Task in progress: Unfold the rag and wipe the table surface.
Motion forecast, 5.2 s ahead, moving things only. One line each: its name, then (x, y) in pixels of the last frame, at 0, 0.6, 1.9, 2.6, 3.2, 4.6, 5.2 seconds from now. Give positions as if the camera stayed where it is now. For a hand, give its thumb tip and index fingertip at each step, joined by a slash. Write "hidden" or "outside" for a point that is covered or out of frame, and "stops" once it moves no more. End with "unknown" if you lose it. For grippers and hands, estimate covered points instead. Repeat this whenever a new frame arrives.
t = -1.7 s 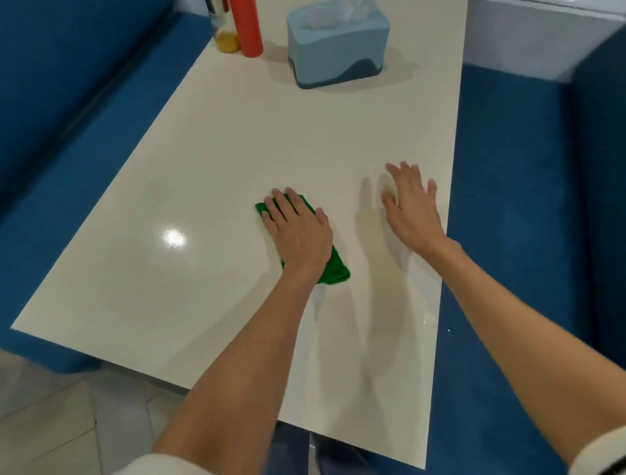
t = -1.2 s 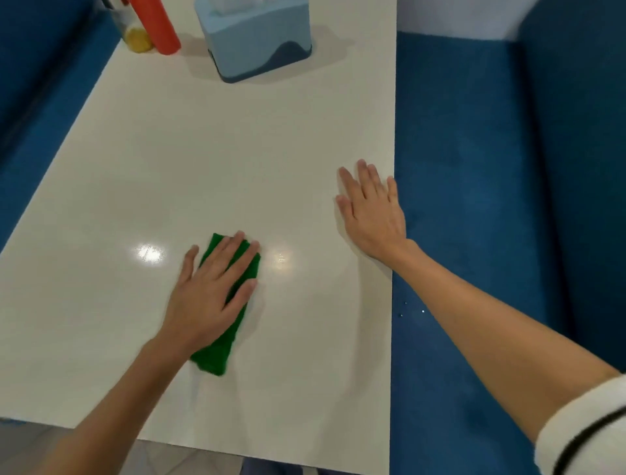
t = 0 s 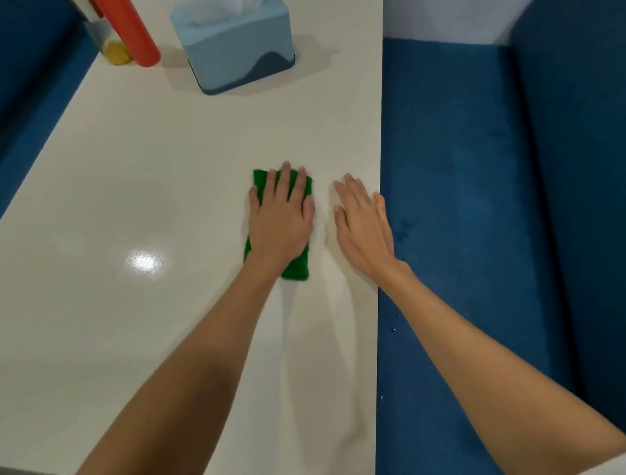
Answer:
green rag: (280, 224) (272, 223) (239, 247) (293, 244) (330, 213) (316, 230) (342, 214)
left hand: (307, 198)/(298, 174) (296, 196)/(283, 172) (267, 216)/(257, 191) (226, 242)/(221, 215) (231, 258)/(225, 226) stops
right hand: (342, 204)/(339, 179) (345, 203)/(342, 178) (346, 202)/(342, 178) (256, 248)/(272, 220) (314, 215)/(323, 188) (286, 228)/(280, 198) (327, 208)/(314, 186)

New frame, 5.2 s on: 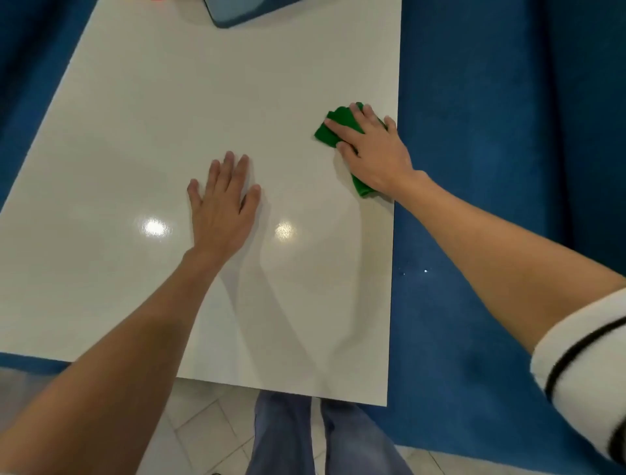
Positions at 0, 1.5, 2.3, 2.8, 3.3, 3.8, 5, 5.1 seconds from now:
green rag: (359, 148) (344, 191) (327, 219) (319, 275) (237, 333) (218, 200) (26, 301) (31, 305)
left hand: (252, 188)/(243, 160) (198, 275)/(187, 243) (197, 276)/(186, 244) (173, 281)/(162, 246) (108, 309)/(86, 285) (41, 303)/(24, 280) outside outside
right hand: (344, 140)/(331, 119) (332, 183)/(322, 154) (302, 217)/(297, 183) (302, 289)/(275, 267) (214, 354)/(184, 332) (195, 198)/(189, 168) outside outside

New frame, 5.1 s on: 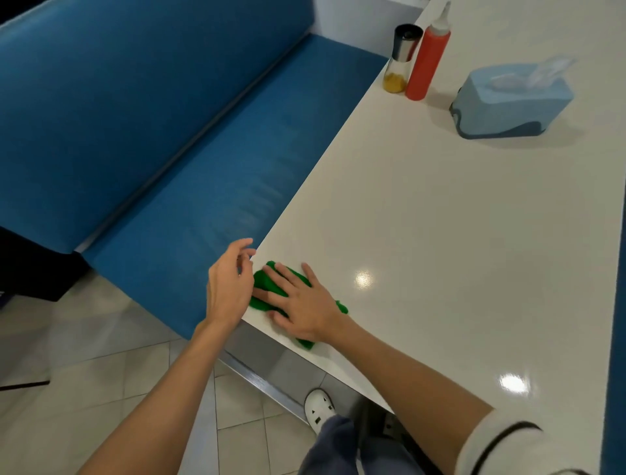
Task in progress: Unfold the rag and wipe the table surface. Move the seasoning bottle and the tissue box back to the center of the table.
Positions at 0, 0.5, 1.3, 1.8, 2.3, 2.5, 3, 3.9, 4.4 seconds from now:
glass seasoning bottle with black cap: (400, 61) (400, 61) (400, 61) (400, 61) (401, 67) (415, 67) (487, 126) (485, 149) (484, 151)
red squeeze bottle: (428, 60) (428, 60) (428, 60) (428, 60) (427, 68) (456, 68) (541, 132) (523, 152) (525, 153)
left hand: (243, 255)/(251, 241) (321, 225)/(333, 226) (404, 83)/(407, 81) (404, 66)/(387, 30) (417, 58)/(404, 43) (429, 61)/(419, 41) (507, 124)/(504, 95) (505, 150)/(503, 124) (454, 90)/(457, 79)
right hand: (271, 310)/(255, 288) (391, 245)/(377, 244) (479, 80)/(470, 64) (432, 51)/(464, 23) (421, 52)/(441, 33) (453, 48)/(480, 26) (538, 112)/(572, 87) (524, 139)/(553, 116) outside

